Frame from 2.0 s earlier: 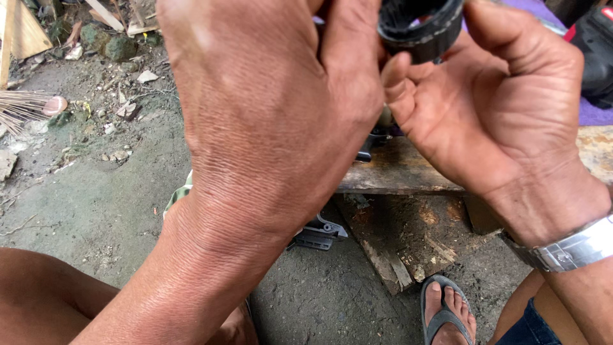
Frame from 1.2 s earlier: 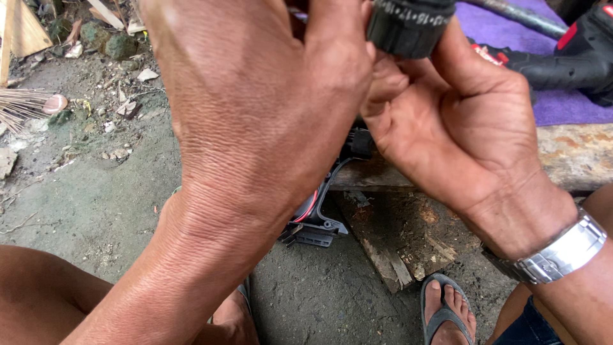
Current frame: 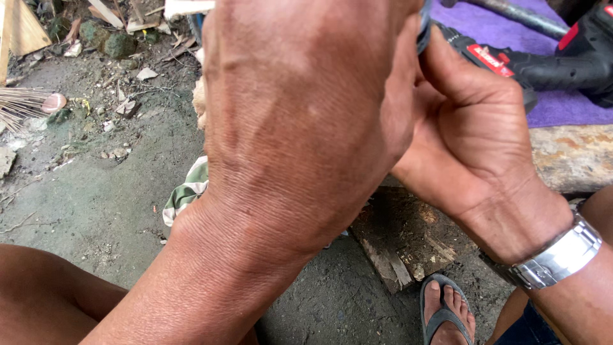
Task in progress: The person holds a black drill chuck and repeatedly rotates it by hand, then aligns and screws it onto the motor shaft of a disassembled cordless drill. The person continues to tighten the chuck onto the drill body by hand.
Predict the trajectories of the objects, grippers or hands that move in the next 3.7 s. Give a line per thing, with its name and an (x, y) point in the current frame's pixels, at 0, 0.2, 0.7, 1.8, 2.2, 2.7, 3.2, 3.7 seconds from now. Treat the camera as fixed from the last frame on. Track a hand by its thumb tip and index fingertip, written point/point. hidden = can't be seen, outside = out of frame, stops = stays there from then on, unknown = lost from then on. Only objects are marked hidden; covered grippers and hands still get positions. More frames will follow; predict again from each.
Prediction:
black numbered chuck collar: (424, 27) hidden hidden (384, 75) (378, 72) (414, 33) (398, 42) (402, 40)
left hand: (389, 36)/(389, 16) (392, 15)/(378, 10) (381, 55)/(382, 33) (341, 89)/(351, 50) (338, 70)/(341, 55) unknown
right hand: (435, 33)/(402, 26) (423, 39)/(387, 24) (414, 59)/(380, 30) (395, 72)/(374, 30) (396, 66)/(372, 29) (465, 5)/(404, 4) (449, 9)/outside (462, 5)/outside

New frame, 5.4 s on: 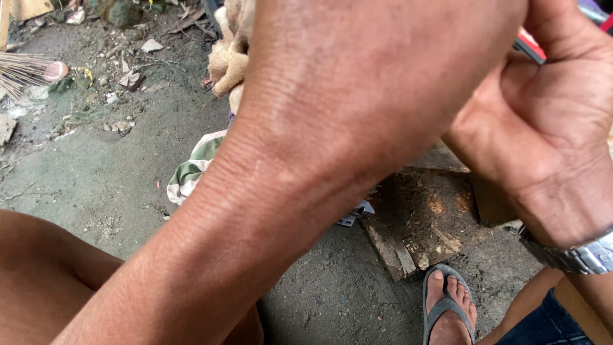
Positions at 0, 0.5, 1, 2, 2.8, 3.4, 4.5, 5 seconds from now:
black numbered chuck collar: hidden (494, 8) (501, 7) (464, 4) (430, 11) (404, 46) (424, 36) (463, 21)
small black threaded ring: hidden hidden hidden hidden hidden outside (367, 4) (401, 7)
right hand: outside outside outside/(482, 5) outside (463, 15)/outside (396, 79)/outside (381, 92)/outside (432, 88)/outside

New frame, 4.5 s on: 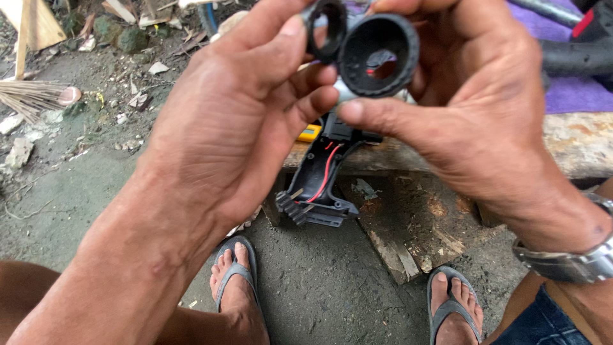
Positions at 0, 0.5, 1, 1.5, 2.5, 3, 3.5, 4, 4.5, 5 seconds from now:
black numbered chuck collar: (377, 56) (410, 41) (425, 41) (468, 26) (440, 40) (458, 34) (444, 44) hidden hidden hidden
small black threaded ring: (327, 29) (358, 29) outside hidden hidden hidden hidden hidden hidden hidden
left hand: (296, 24)/outside (336, 19)/outside outside/(376, 2) outside/(391, 27) outside/(374, 30) (384, 19)/(384, 8) (378, 55)/(388, 23) (381, 37)/(400, 33) (384, 81)/(376, 44) (358, 92)/(362, 69)
right hand: (345, 107)/(379, 15) (391, 101)/(396, 11) (446, 97)/(413, 17) (495, 52)/(434, 7) (477, 37)/(412, 20) (502, 9)/(442, 26) (464, 33)/(407, 33) (421, 70)/(382, 50) (419, 64)/(376, 50) (407, 54)/(375, 60)

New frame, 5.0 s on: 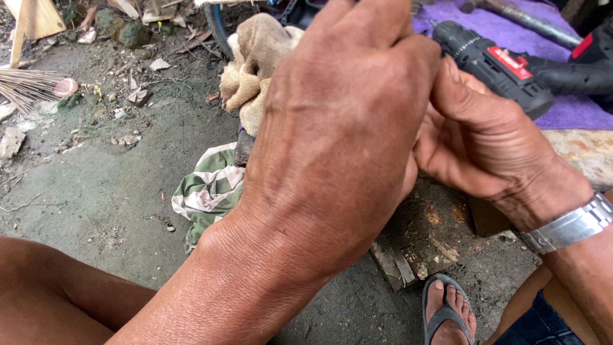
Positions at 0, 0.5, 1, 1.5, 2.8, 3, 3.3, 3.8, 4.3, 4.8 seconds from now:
black numbered chuck collar: hidden (410, 84) (420, 79) (438, 59) (446, 80) (439, 85) (425, 96) (415, 87) (408, 69) (411, 71)
small black threaded ring: hidden hidden (413, 69) (434, 58) hidden hidden hidden hidden hidden hidden
left hand: (404, 98)/(413, 76) (383, 84)/(392, 88) (379, 83)/(396, 60) (386, 81)/(397, 70) (415, 59)/(441, 30) (415, 69)/(427, 56) (383, 78)/(390, 74) (396, 76)/(393, 68) (377, 82)/(375, 110) (381, 85)/(385, 79)
right hand: (443, 65)/(409, 69) (443, 71)/(401, 89) (452, 57)/(409, 82) (478, 36)/(416, 53) (463, 49)/(390, 47) (458, 46)/(389, 52) (441, 58)/(391, 51) (437, 64)/(391, 68) (437, 68)/(382, 38) (441, 67)/(387, 48)

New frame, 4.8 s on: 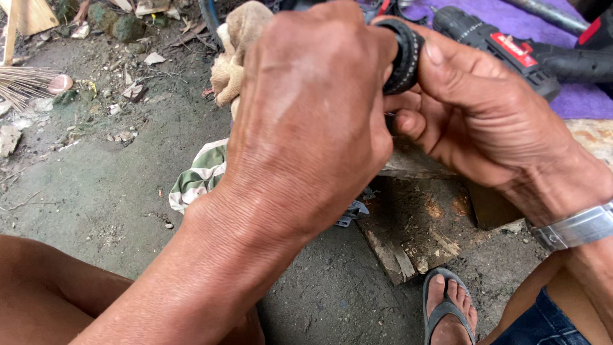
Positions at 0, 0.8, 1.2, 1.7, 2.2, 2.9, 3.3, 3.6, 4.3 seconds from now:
black numbered chuck collar: (402, 58) (422, 40) (422, 41) (425, 47) (425, 46) (551, 64) (524, 86) (519, 105) (492, 133)
small black threaded ring: hidden (412, 32) hidden hidden hidden (464, 0) (494, 31) (474, 65) (459, 93)
opened drill body with motor: (352, 212) (352, 212) (352, 212) (352, 212) (352, 212) (352, 212) (352, 212) (352, 212) (335, 174)
left hand: (370, 73)/(374, 66) (400, 26)/(424, 44) (386, 47)/(392, 64) (387, 63)/(382, 87) (429, 34)/(410, 46) outside (470, 45)/(469, 35) (446, 86)/(442, 36) (401, 108)/(395, 74)
right hand: (434, 52)/(377, 34) (437, 49)/(394, 3) (440, 53)/(400, 13) (444, 58)/(390, 40) (447, 49)/(395, 31) outside/(509, 25) (525, 13)/(492, 51) (500, 53)/(479, 71) (471, 91)/(462, 87)

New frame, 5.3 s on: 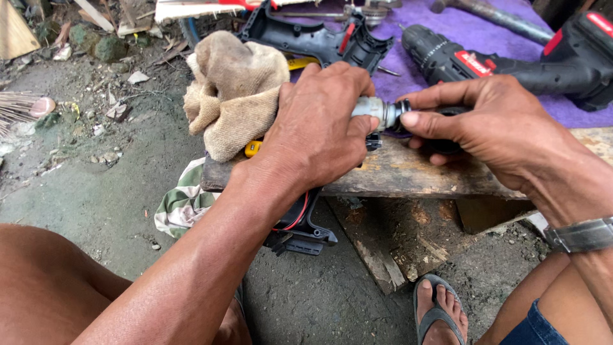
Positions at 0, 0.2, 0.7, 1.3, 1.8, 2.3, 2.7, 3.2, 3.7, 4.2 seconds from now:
black numbered chuck collar: (444, 140) (444, 141) (447, 138) (446, 135) (447, 130) (445, 128) (448, 127) (451, 125) (446, 126) (440, 124)
small black threaded ring: (403, 115) (402, 117) (406, 116) (404, 113) (406, 108) (404, 106) (404, 101) (401, 101) (404, 100) (402, 90)
left hand: (368, 124)/(364, 100) (370, 124)/(366, 98) (369, 123)/(367, 99) (370, 119)/(365, 99) (394, 140)/(376, 78) (392, 122)/(386, 89) (390, 118)/(384, 88) (390, 118)/(383, 89) (392, 116)/(387, 83) (389, 106)/(382, 73)
right hand: (406, 122)/(406, 110) (406, 122)/(407, 111) (418, 106)/(406, 112) (419, 101)/(407, 109) (418, 93)/(406, 110) (418, 90)/(404, 110) (426, 94)/(415, 103) (420, 104)/(408, 90) (419, 99)/(409, 96) (417, 85)/(400, 86)

